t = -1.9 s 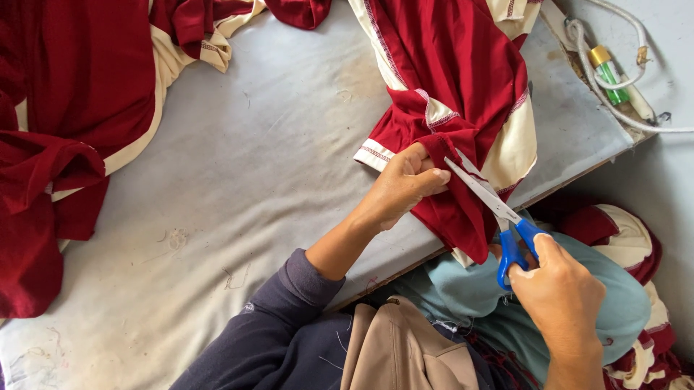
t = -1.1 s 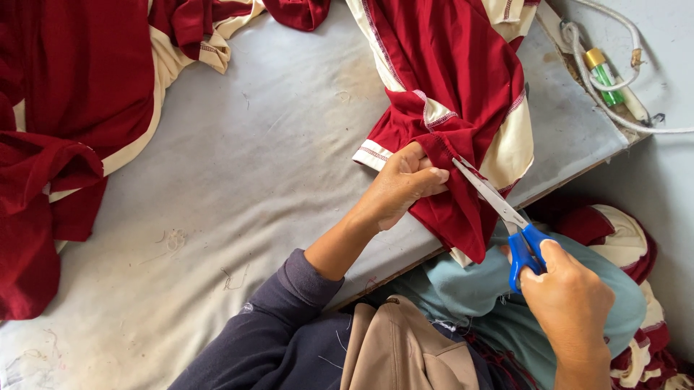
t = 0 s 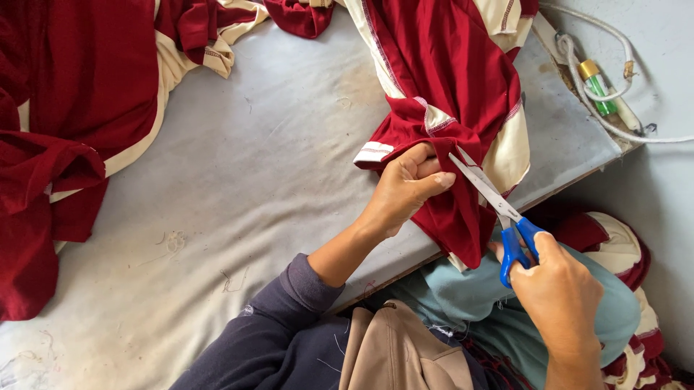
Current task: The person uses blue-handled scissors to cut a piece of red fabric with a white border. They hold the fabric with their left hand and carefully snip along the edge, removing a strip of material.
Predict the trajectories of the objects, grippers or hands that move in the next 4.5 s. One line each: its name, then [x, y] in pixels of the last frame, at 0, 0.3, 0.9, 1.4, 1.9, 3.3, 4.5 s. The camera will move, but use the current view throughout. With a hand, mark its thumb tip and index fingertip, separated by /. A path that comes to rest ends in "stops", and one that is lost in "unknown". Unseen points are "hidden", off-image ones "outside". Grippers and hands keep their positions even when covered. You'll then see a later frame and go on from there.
blue-handled scissors: [504, 210] [508, 212] [502, 206] [500, 202] [498, 200] [499, 202] [493, 198]
red garment with cream trim: [458, 117] [454, 116] [453, 115] [451, 114] [452, 115] [446, 108] [447, 108]
left hand: [452, 175]/[458, 152] [449, 175]/[455, 145] [446, 166]/[451, 142] [447, 174]/[452, 143] [450, 178]/[437, 170] [448, 170]/[448, 150] [452, 178]/[435, 172]
right hand: [502, 251]/[538, 261] [513, 247]/[543, 274] [518, 250]/[538, 268] [503, 242]/[528, 246] [496, 244]/[529, 241] [494, 241]/[527, 257] [483, 243]/[515, 240]

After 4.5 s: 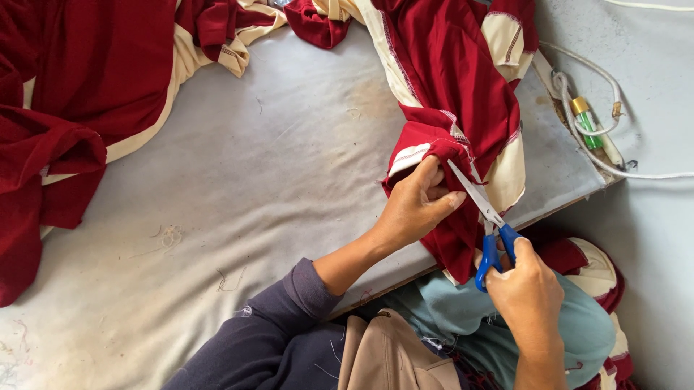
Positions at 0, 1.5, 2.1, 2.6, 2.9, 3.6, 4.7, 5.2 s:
left hand: [461, 194]/[445, 187] [462, 204]/[435, 196] [450, 189]/[440, 191] [453, 189]/[439, 187] [453, 191]/[428, 191] [456, 193]/[438, 186] [463, 202]/[439, 193] [461, 207]/[439, 194]
right hand: [479, 259]/[509, 258] [491, 250]/[502, 261] [486, 264]/[507, 241] [485, 256]/[511, 258] [499, 261]/[507, 273] [482, 252]/[514, 276] [481, 252]/[507, 271] [478, 251]/[505, 270]

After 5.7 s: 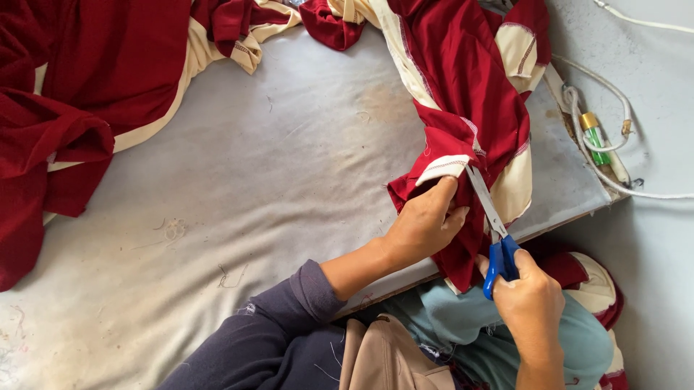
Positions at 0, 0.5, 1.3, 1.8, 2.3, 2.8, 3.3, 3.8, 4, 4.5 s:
left hand: [462, 211]/[450, 203] [469, 192]/[464, 178] [445, 176]/[451, 153] [456, 188]/[459, 162] [444, 172]/[453, 158] [441, 180]/[451, 159] [442, 179]/[451, 158] [441, 183]/[456, 157] [444, 178]/[454, 156] [434, 174]/[436, 149]
right hand: [478, 264]/[509, 278] [483, 263]/[517, 290] [478, 266]/[504, 278] [479, 261]/[504, 285] [480, 261]/[504, 284] [492, 264]/[509, 272] [486, 266]/[508, 271] [489, 262]/[506, 273] [499, 261]/[509, 280] [499, 265]/[507, 270]

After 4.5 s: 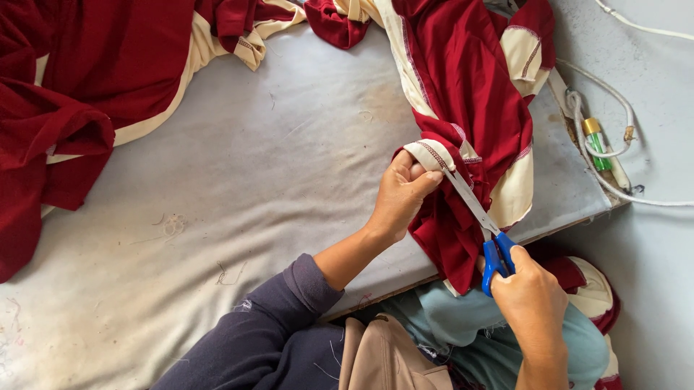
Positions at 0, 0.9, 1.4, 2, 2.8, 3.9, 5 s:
left hand: [438, 176]/[440, 151] [441, 179]/[448, 156] [442, 180]/[449, 159] [447, 187]/[453, 159] [449, 190]/[444, 181] [444, 183]/[448, 164] [444, 186]/[444, 175]

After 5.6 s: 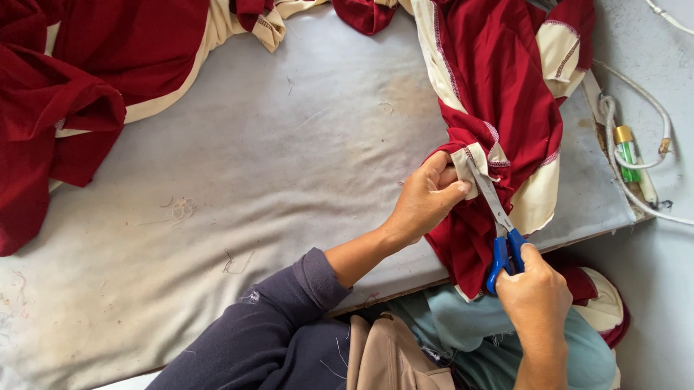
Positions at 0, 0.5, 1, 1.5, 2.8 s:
blue-handled scissors: [502, 220] [503, 217] [504, 211] [508, 211] [533, 177]
red garment with cream trim: [500, 131] [499, 130] [501, 128] [500, 128] [465, 128]
left hand: [465, 186]/[449, 182] [467, 187]/[455, 181] [467, 195]/[450, 189] [468, 196]/[462, 192] [364, 114]/[371, 110]
right hand: [502, 257]/[517, 273] [514, 266]/[525, 280] [505, 242]/[522, 260] [496, 254]/[523, 258] [425, 191]/[413, 187]

